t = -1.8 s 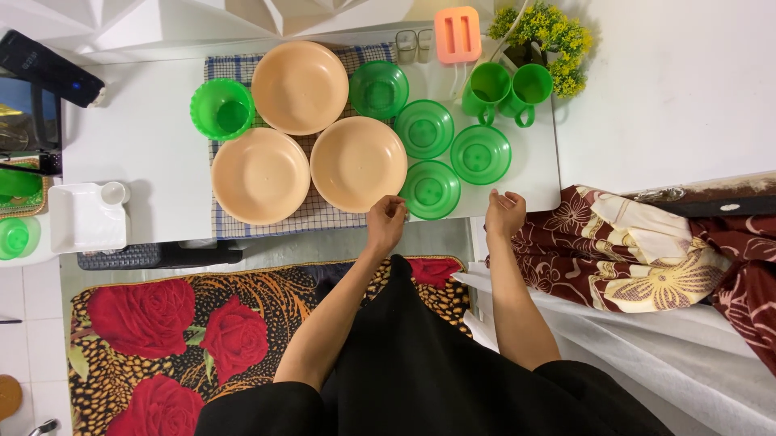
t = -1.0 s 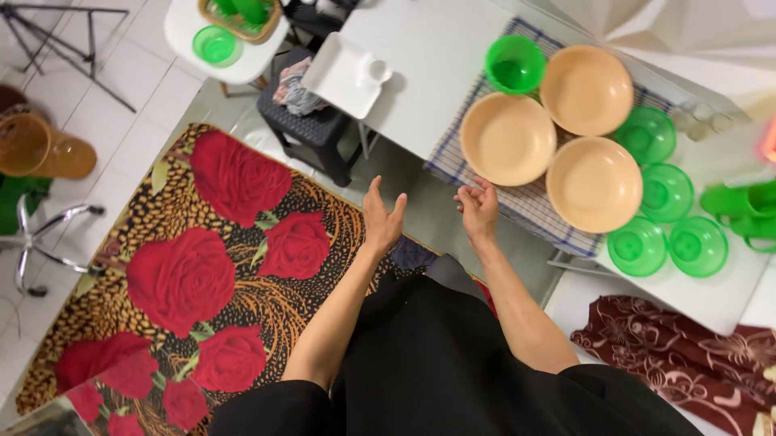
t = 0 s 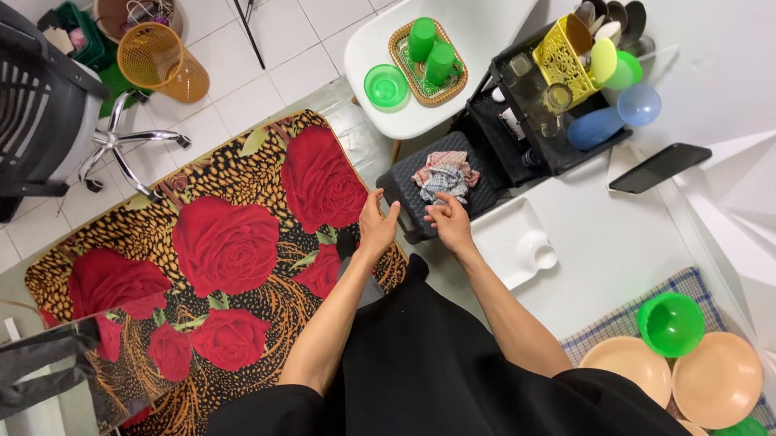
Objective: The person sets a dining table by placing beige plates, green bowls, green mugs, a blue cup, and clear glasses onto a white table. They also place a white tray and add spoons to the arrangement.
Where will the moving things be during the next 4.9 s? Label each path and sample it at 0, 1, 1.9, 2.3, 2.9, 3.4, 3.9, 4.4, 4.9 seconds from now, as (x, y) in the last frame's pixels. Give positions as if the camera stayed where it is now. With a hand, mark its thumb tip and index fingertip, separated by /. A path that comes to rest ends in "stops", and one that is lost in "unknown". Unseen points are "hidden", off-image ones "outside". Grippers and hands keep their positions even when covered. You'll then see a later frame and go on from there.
translucent green bowl: (386, 86) (386, 86) (396, 89) (389, 95) (405, 129) (454, 201) (522, 298) (570, 303) (599, 294)
left hand: (396, 202)/(380, 188) (355, 102)/(352, 101) (371, 85)/(364, 78) (368, 91)/(377, 72) (382, 116)/(401, 98) (433, 185)/(454, 169) (503, 280)/(514, 263) (555, 285)/(560, 266) (585, 279)/(591, 263)
right hand: (429, 208)/(434, 194) (391, 121)/(391, 124) (404, 107)/(407, 109) (402, 117)/(403, 115) (417, 159)/(419, 157) (459, 235)/(462, 231) (519, 330)/(524, 325) (555, 333)/(557, 329) (584, 322)/(581, 318)

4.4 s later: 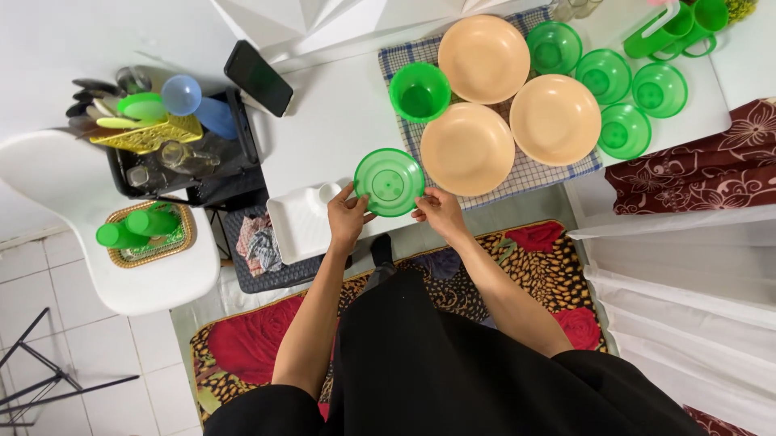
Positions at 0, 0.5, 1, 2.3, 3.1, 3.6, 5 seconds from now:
translucent green bowl: (389, 182) (391, 146) (372, 95) (363, 82) stops
blue plastic goblet: (199, 107) (199, 107) (199, 107) (199, 107) (199, 107) (199, 107) (182, 108)
left hand: (365, 195)/(353, 182) (370, 162)/(360, 149) (363, 123)/(350, 116) (360, 96)/(346, 101) (331, 183)/(314, 180) (263, 245)/(253, 242) (192, 172)/(169, 166)
right hand: (419, 199)/(419, 192) (418, 164)/(418, 163) (410, 137)/(407, 134) (418, 126)/(414, 126) (358, 177)/(355, 166) (284, 209)/(281, 200) (186, 115)/(160, 65)

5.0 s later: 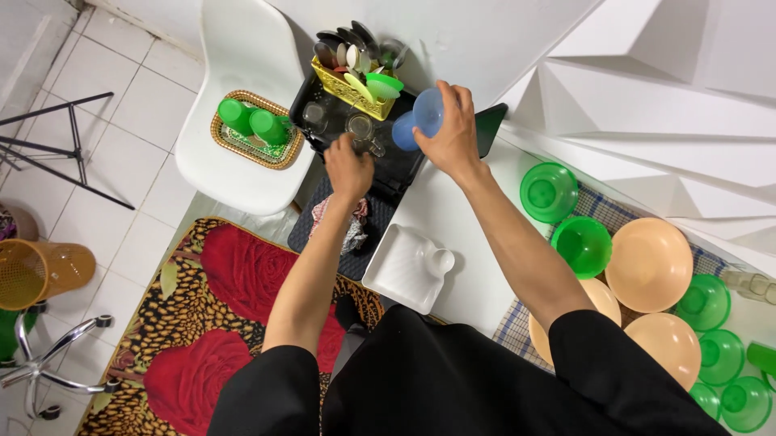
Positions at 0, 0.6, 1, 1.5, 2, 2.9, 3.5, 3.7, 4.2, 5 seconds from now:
blue plastic goblet: (418, 121) (436, 170) (435, 199) (447, 233) (452, 344) (568, 421) (560, 387) (575, 353) (586, 270) (569, 255)
small clear glass: (314, 115) (319, 115) (323, 115) (334, 208) (406, 330) (530, 402) (492, 334) (500, 317) (504, 308) (517, 282)
left hand: (365, 156)/(352, 136) (325, 123)/(325, 110) (318, 125)/(316, 104) (339, 230)/(342, 198) (403, 349)/(423, 321) (525, 420)/(541, 400) (499, 353)/(500, 328) (509, 338)/(503, 309) (513, 327)/(500, 294) (515, 297)/(516, 267)
right hand: (416, 129)/(440, 81) (443, 177)/(476, 136) (452, 205)/(485, 172) (498, 267)/(490, 261) (448, 398)/(448, 376) outside/(564, 392) (538, 397)/(562, 363) (548, 363)/(567, 340) (557, 277)/(598, 257) (552, 271)/(596, 246)

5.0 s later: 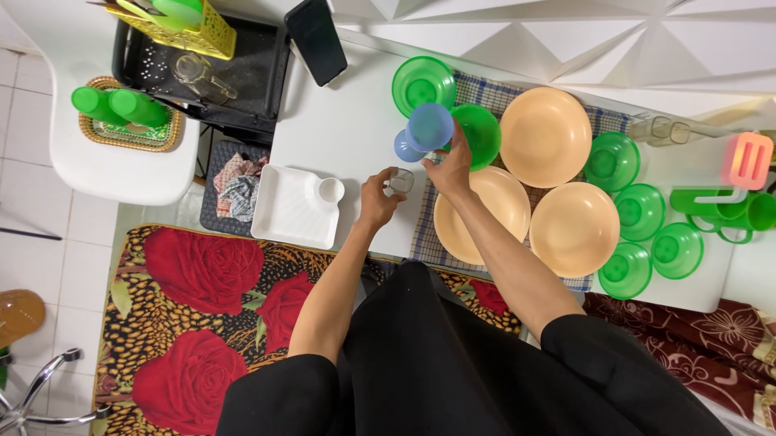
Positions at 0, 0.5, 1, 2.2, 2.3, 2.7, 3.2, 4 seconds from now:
blue plastic goblet: (424, 132) (404, 124) stops
small clear glass: (399, 182) (404, 175) (402, 173) (387, 160) stops
left hand: (403, 197)/(395, 167) (405, 191)/(400, 160) (404, 188)/(395, 157) (313, 207)/(306, 199) (294, 214)/(286, 206) (239, 227)/(237, 220) (202, 204)/(199, 199) (200, 94)/(156, 44)
right hand: (422, 158)/(450, 116) (435, 197)/(452, 163) (437, 194)/(451, 165) (332, 212)/(336, 207) (310, 202)/(314, 198) (258, 118)/(262, 115) outside outside

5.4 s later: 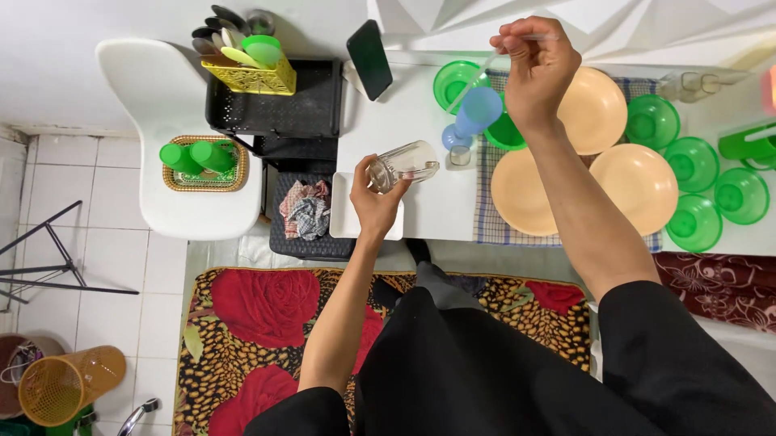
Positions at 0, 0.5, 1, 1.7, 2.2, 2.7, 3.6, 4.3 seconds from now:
clear glass mug: (403, 166) (441, 185) (456, 200) (461, 199) (481, 209) (482, 188) (474, 187) (467, 184)
clear bendy straw: (478, 75) (533, 88) (526, 89) (542, 105) stops
left hand: (409, 176)/(379, 156) (436, 200)/(416, 185) (452, 213)/(433, 200) (454, 212)/(440, 197) (454, 210)/(481, 202) (472, 207)/(455, 197) (475, 199)/(453, 192) (466, 195)/(446, 188)
right hand: (510, 33)/(515, 32) (537, 67)/(538, 62) (503, 93)/(505, 85) (516, 134)/(558, 92) (476, 234)/(492, 186) (479, 206)/(490, 168) (471, 202)/(485, 169) (463, 202)/(479, 166)

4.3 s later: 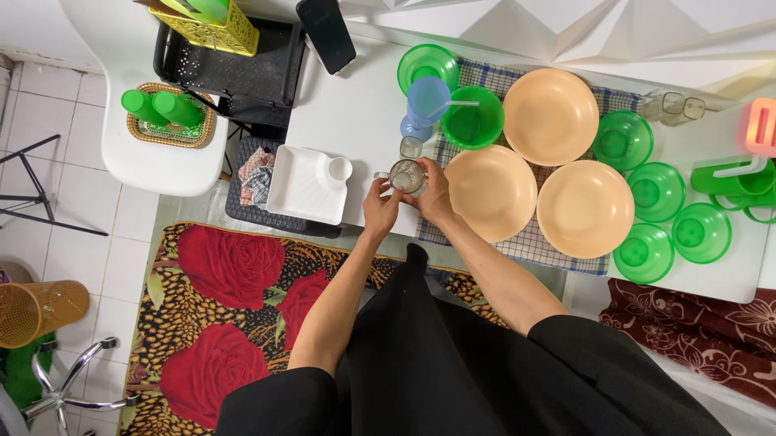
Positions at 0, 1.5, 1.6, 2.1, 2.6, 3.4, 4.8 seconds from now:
clear glass mug: (406, 177) (375, 198) stops
gold-rimmed tray with two green mugs: (170, 115) (170, 115) (170, 115) (170, 115) (170, 115) (169, 124) (126, 163)
left hand: (400, 188)/(386, 179) (169, 257)/(166, 253) (160, 254)/(157, 250) (137, 210)/(137, 210) (143, 177)/(146, 179) (141, 176)/(147, 180) (82, 155)/(96, 136)
right hand: (396, 195)/(417, 160) (202, 247)/(203, 226) (199, 236)/(202, 221) (184, 185)/(191, 182) (202, 156)/(217, 158) (206, 155)/(211, 148) (181, 218)/(200, 206)

